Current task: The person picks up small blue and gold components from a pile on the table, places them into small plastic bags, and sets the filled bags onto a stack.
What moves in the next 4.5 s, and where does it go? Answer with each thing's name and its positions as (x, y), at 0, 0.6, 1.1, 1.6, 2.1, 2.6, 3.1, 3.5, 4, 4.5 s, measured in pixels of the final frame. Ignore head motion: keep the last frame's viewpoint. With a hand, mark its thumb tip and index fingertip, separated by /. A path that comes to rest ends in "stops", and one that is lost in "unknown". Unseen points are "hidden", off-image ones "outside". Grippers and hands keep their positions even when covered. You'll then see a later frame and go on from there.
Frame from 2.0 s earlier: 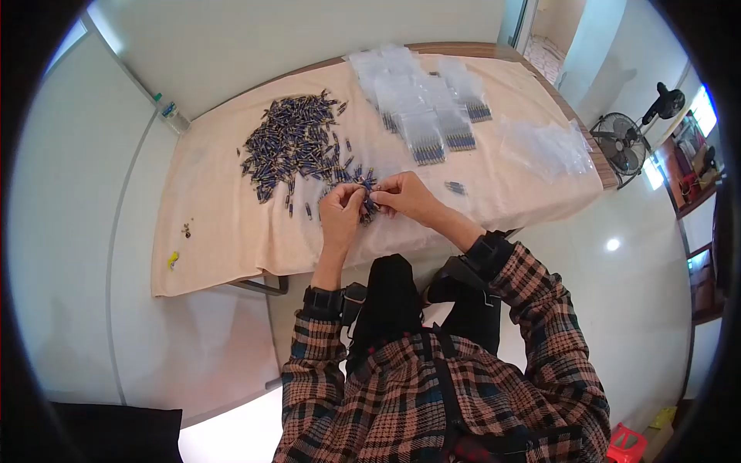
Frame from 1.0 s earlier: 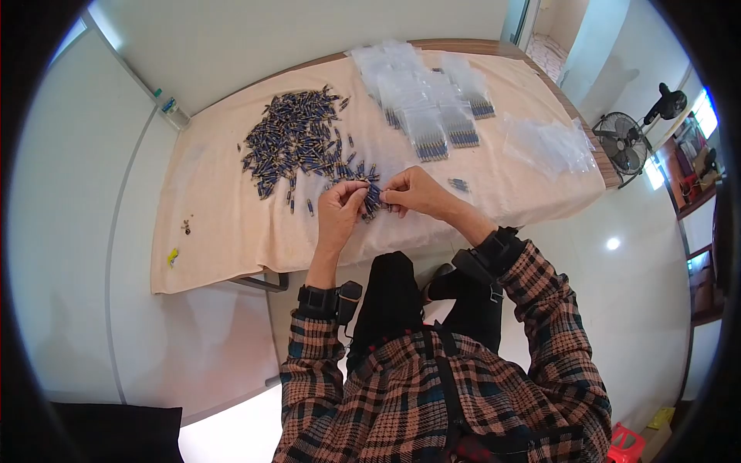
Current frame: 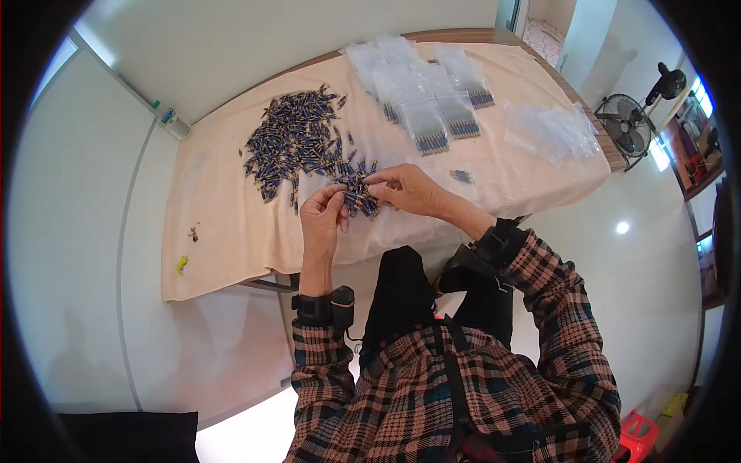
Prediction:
bunch of blue and gold components: (350, 189) (418, 186) (508, 181) (483, 180) (475, 179) (474, 179) (473, 176) (467, 179) hidden hidden
left hand: (344, 192)/(348, 188) (404, 186)/(407, 182) (443, 200)/(445, 191) (445, 208)/(447, 202) (447, 204)/(449, 192) (462, 177)/(455, 170) (459, 175)/(452, 168) (457, 174)/(453, 167) (461, 185)/(452, 172) (462, 213)/(462, 190)
right hand: (372, 193)/(368, 192) (429, 183)/(424, 179) (516, 176)/(513, 176) (489, 175)/(486, 176) (484, 176)/(482, 177) (482, 177)/(481, 178) (479, 173)/(479, 175) (474, 176)/(475, 178) (481, 182)/(476, 169) (476, 183)/(475, 171)

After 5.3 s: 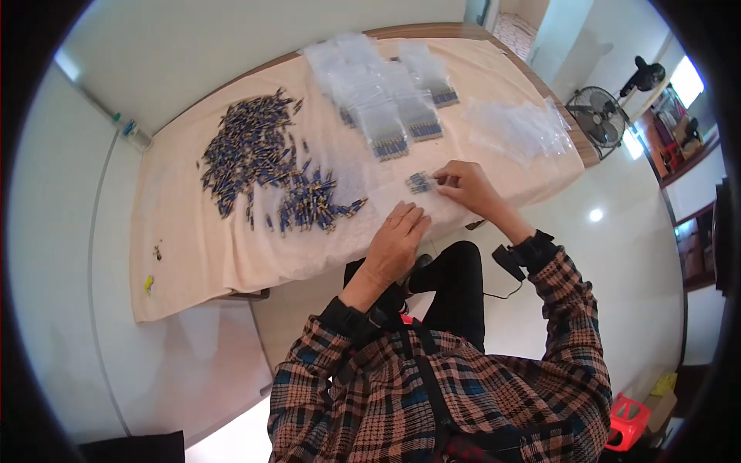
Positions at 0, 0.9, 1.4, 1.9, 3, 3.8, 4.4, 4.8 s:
bunch of blue and gold components: hidden hidden hidden hidden (338, 214) (348, 207) (351, 211) (360, 214)
left hand: (416, 237)/(427, 219) (319, 231)/(317, 221) (319, 232)/(319, 222) (318, 232)/(318, 223) (338, 224)/(342, 222) (353, 218)/(364, 224) (356, 216)/(364, 223) (362, 222)/(372, 228)
right hand: (437, 190)/(439, 180) (359, 214)/(356, 205) (357, 208)/(355, 200) (344, 207)/(350, 200) (350, 206)/(348, 208) (372, 195)/(370, 197) (369, 230)/(367, 223) (374, 217)/(370, 206)

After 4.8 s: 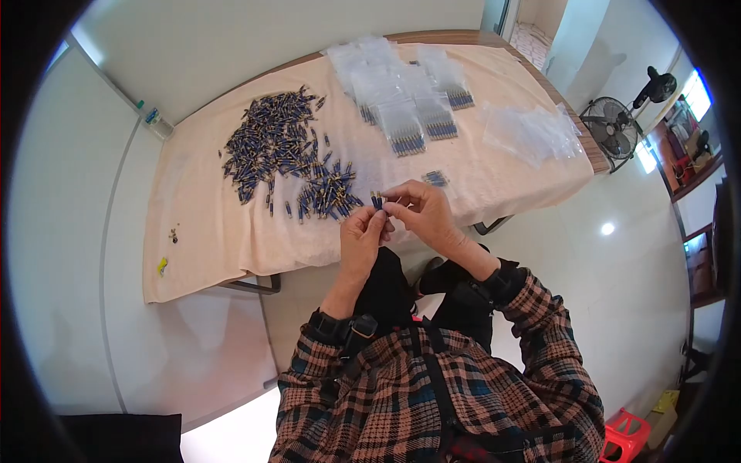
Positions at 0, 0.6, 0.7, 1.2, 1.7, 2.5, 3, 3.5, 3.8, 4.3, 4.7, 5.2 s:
bunch of blue and gold components: (377, 201) (401, 218) (413, 226) (458, 229) (466, 178) (461, 183) (459, 185) stops
left hand: (379, 210)/(388, 216) (402, 228)/(407, 237) (410, 234)/(414, 244) (437, 237)/(438, 236) (417, 215)/(420, 206) (418, 218)/(420, 207) (441, 175)/(452, 166) (441, 177)/(451, 173) (439, 178)/(452, 177) (438, 187)/(440, 176) (440, 192)/(435, 185) (437, 191)/(433, 185)
right hand: (390, 205)/(387, 194) (410, 220)/(403, 210) (420, 227)/(413, 218) (469, 225)/(466, 220) (477, 173)/(473, 172) (467, 177)/(464, 178) (465, 179)/(462, 180) stops

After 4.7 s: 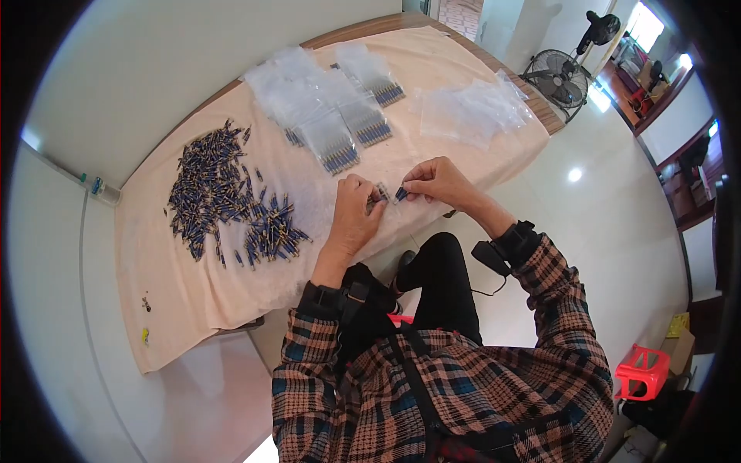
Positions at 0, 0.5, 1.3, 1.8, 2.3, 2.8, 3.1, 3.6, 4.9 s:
right hand: (407, 187)/(405, 187) (405, 187)/(403, 187) (406, 191)/(404, 190) (403, 192)/(401, 192) (407, 190)/(405, 191) (411, 186)/(410, 187) (404, 187)/(403, 188) (402, 196)/(402, 196) (395, 212)/(395, 204)

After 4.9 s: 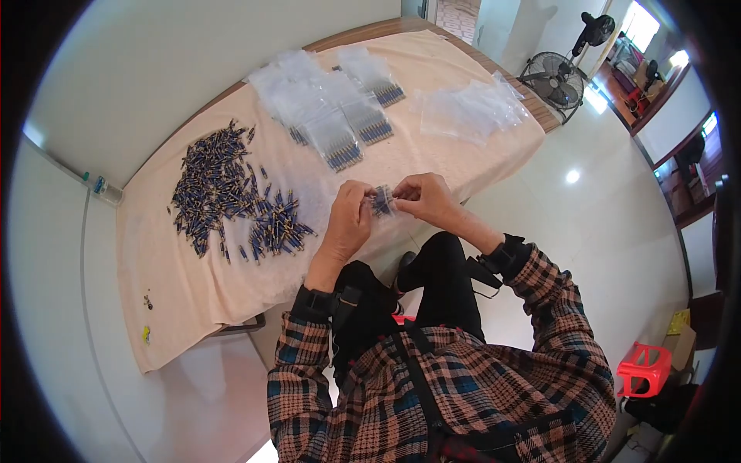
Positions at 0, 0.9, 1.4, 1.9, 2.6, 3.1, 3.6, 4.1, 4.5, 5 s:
single blue and gold component: hidden hidden (297, 235) (304, 231) (409, 193) (398, 200) (390, 202) (390, 201) (389, 201) (383, 207)
left hand: (366, 206)/(372, 191) (366, 234)/(376, 212) (372, 237)/(373, 204) (370, 234)/(370, 201) (368, 231)/(373, 207) (369, 232)/(378, 215) (367, 231)/(375, 218) (366, 233)/(366, 210) stops
right hand: (397, 205)/(397, 198) (398, 211)/(390, 203) (334, 219)/(331, 211) (312, 229)/(303, 215) (417, 191)/(412, 190) (406, 201)/(404, 198) (399, 201)/(399, 200) (398, 198)/(399, 198) (396, 200)/(398, 200) (392, 207)/(394, 203)

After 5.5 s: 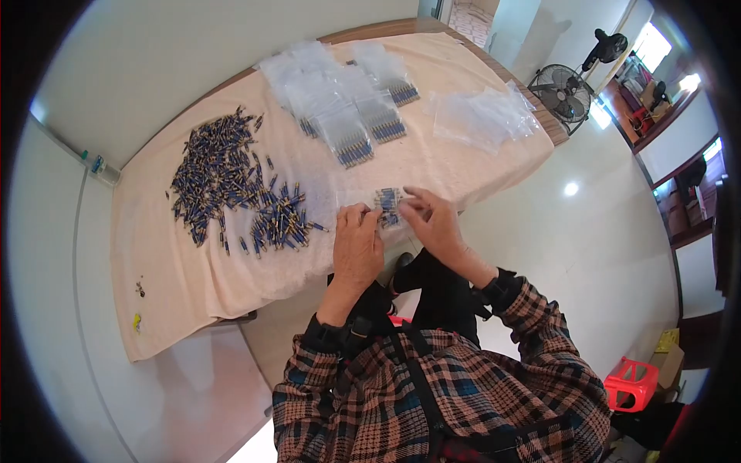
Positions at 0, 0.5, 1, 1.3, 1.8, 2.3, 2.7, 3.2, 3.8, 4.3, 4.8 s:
small clear plastic bag of components: (387, 206) (387, 206) (382, 190) (376, 196) (373, 206) (377, 213) (378, 217) (379, 219) (381, 217) (383, 216) (375, 208)
left hand: (373, 234)/(378, 212) (367, 224)/(369, 209) (368, 192)/(376, 162) (363, 190)/(373, 169) (360, 190)/(363, 180) (365, 197)/(369, 190) (369, 202)/(369, 202) (375, 212)/(364, 206) (382, 218)/(369, 186) (379, 222)/(366, 182) (364, 212)/(361, 204)
right hand: (401, 212)/(406, 196) (404, 212)/(410, 205) (394, 177)/(394, 174) (387, 180)/(387, 178) (380, 183)/(381, 178) (383, 185)/(384, 179) (385, 188)/(385, 182) (386, 187)/(387, 184) (387, 189)/(388, 185) stops

